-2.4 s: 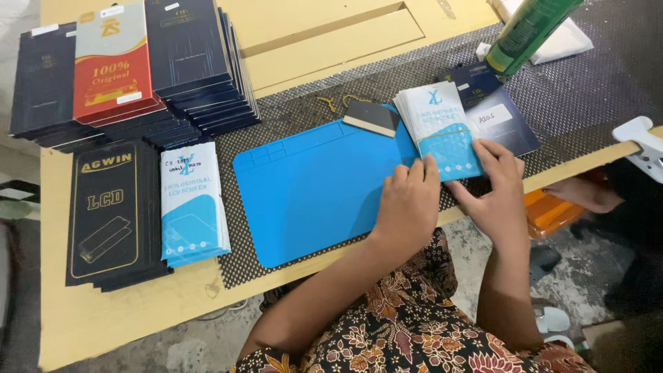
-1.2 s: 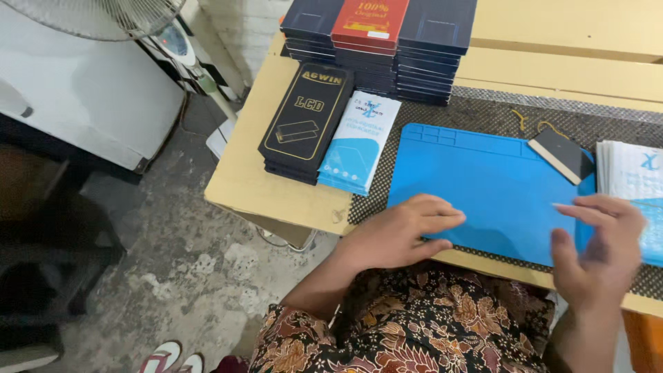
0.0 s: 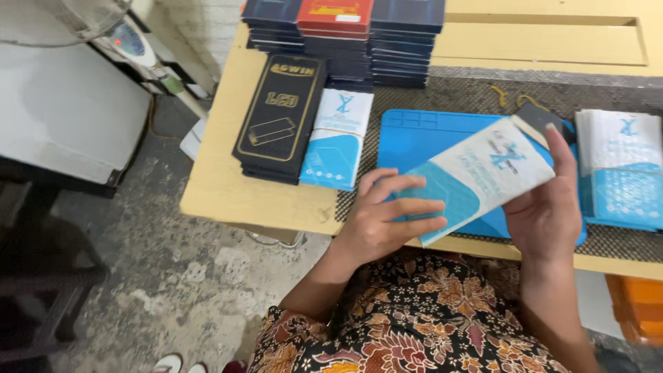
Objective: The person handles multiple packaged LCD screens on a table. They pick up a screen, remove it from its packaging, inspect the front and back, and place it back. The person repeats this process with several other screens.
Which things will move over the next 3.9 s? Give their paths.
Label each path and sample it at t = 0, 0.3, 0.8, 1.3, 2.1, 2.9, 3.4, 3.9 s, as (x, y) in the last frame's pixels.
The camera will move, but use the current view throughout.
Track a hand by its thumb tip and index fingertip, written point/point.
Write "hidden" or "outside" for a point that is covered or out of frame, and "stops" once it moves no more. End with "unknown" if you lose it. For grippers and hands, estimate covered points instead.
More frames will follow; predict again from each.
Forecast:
white and blue LCD sleeve with handwriting: (471, 181) (499, 181) (474, 189) (476, 190) (472, 192) (476, 204) (470, 187) (461, 181)
phone LCD screen with printed protective film: hidden hidden hidden hidden hidden hidden (572, 213) (589, 207)
left hand: (429, 221)/(445, 220) (420, 207)/(459, 178) (443, 216)/(436, 150) (450, 227)/(439, 158) (446, 221)/(443, 161) (442, 220)/(453, 168) (434, 211)/(432, 152) (454, 217)/(455, 172)
right hand: (556, 171)/(550, 131) (542, 205)/(578, 192) (547, 208)/(550, 196) (549, 197)/(553, 191) (541, 201)/(543, 194) (503, 221)/(500, 207) (616, 227)/(599, 226) (659, 226)/(627, 227)

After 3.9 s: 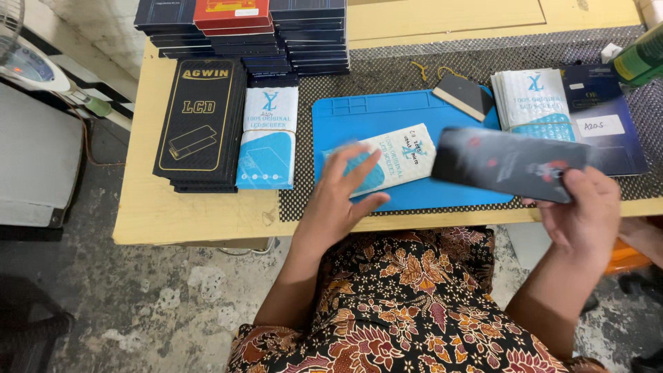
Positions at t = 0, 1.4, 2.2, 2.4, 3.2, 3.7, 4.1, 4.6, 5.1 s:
phone LCD screen with printed protective film: (512, 165) (434, 150) (427, 144) (427, 154) (417, 151) (415, 152) (416, 153) (423, 153) (417, 150)
left hand: (385, 198)/(381, 153) (418, 214)/(407, 187) (398, 204)/(394, 184) (389, 204)/(393, 184) (359, 181)/(349, 150) stops
right hand: (570, 172)/(545, 177) (448, 149)/(448, 154) (490, 206)/(493, 206) (513, 179)/(509, 179) (493, 187)/(491, 187) (491, 189)/(493, 192) (494, 188)/(492, 191) (498, 193)/(499, 196) (492, 187)/(492, 191)

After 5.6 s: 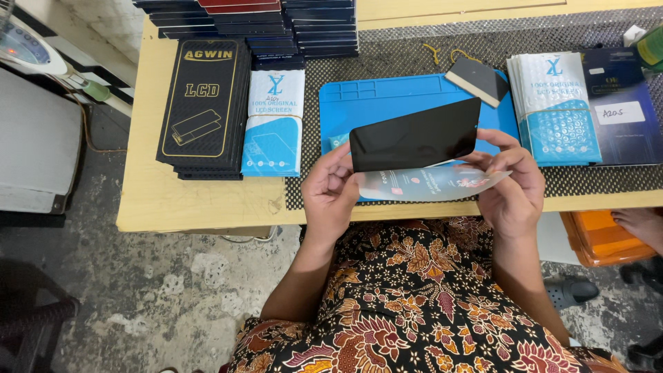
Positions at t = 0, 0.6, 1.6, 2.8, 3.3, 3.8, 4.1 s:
phone LCD screen with printed protective film: (416, 138) (419, 138) (426, 140) (417, 158) (413, 175) (409, 181) (417, 181)
left hand: (361, 174)/(349, 142) (361, 174)/(349, 142) (362, 169)/(352, 140) (357, 177)/(345, 167) (343, 164)/(340, 177) (344, 165)/(342, 174) (356, 168)/(350, 179)

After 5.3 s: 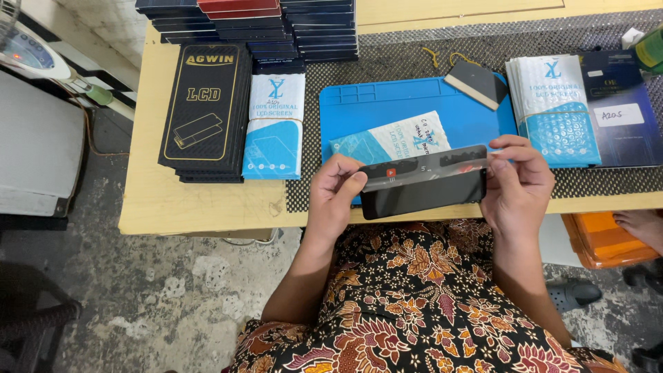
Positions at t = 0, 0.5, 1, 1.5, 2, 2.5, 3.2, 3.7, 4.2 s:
phone LCD screen with printed protective film: (424, 183) (424, 182) (428, 185) (432, 187) (434, 177) (435, 178) (407, 131) (408, 131) (415, 128)
left hand: (363, 172)/(363, 179) (357, 165)/(359, 174) (360, 165)/(361, 171) (363, 167)/(365, 172) (367, 170)/(367, 175) (364, 167)/(365, 176) (354, 163)/(339, 152) (371, 177)/(352, 140) (372, 183)/(352, 142)
right hand: (494, 157)/(499, 158) (498, 165)/(502, 164) (506, 172)/(509, 171) (512, 172)/(513, 170) (517, 165)/(517, 169) (522, 187)/(517, 187) (497, 185)/(490, 198) (406, 215)/(389, 168) (460, 150)/(459, 96)

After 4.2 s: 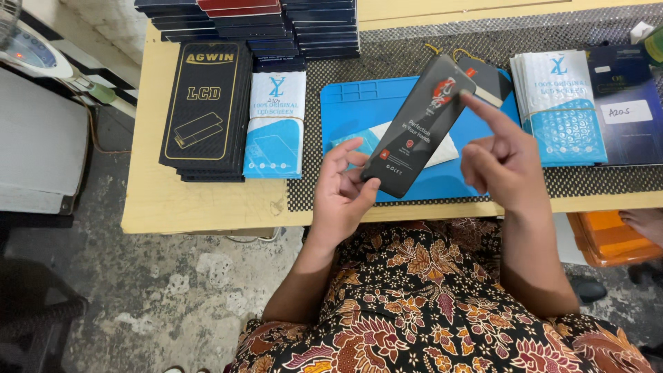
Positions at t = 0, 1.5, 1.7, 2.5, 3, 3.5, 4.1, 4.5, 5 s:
phone LCD screen with printed protective film: (420, 126) (445, 141) (404, 166) (403, 167) (403, 167) (412, 158) (424, 125) (396, 119) (426, 132)
left hand: (375, 182)/(355, 141) (379, 168)/(401, 166) (396, 176)/(398, 152) (389, 173)/(393, 147) (382, 172)/(397, 151) (370, 168)/(388, 131) (410, 200)/(409, 141) (377, 178)/(380, 137) (384, 177)/(399, 145)
right hand: (465, 149)/(464, 94) (428, 184)/(425, 180) (415, 199)/(409, 194) (418, 201)/(404, 189) (420, 201)/(407, 188) (422, 194)/(412, 185) (422, 195)/(422, 149) (422, 193)/(414, 157) (431, 197)/(416, 162)

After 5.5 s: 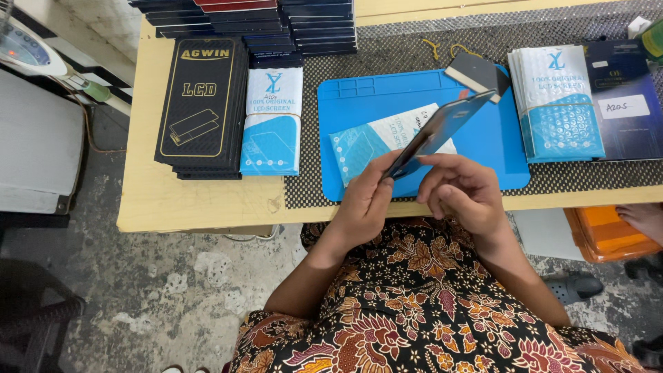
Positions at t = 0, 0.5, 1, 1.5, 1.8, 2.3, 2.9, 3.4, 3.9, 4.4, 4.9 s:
phone LCD screen with printed protective film: (433, 135) (451, 148) (429, 126) (415, 123) (395, 114) (358, 101) (388, 98) (408, 112) stops
left hand: (381, 180)/(399, 151) (393, 180)/(415, 147) (382, 176)/(392, 139) (379, 171)/(382, 134) (370, 169)/(365, 131) (353, 159)/(336, 121) (406, 179)/(354, 96) (418, 183)/(378, 107) (407, 168)/(381, 117) (408, 165)/(379, 118) (414, 167)/(386, 115)
right hand: (442, 189)/(422, 160) (431, 190)/(425, 172) (405, 189)/(398, 182) (399, 193)/(392, 192) (396, 202)/(386, 201) (393, 219)/(378, 220) (445, 193)/(411, 193) (425, 197)/(428, 207) (414, 189)/(420, 201) (412, 188)/(418, 196) (418, 190)/(415, 190)

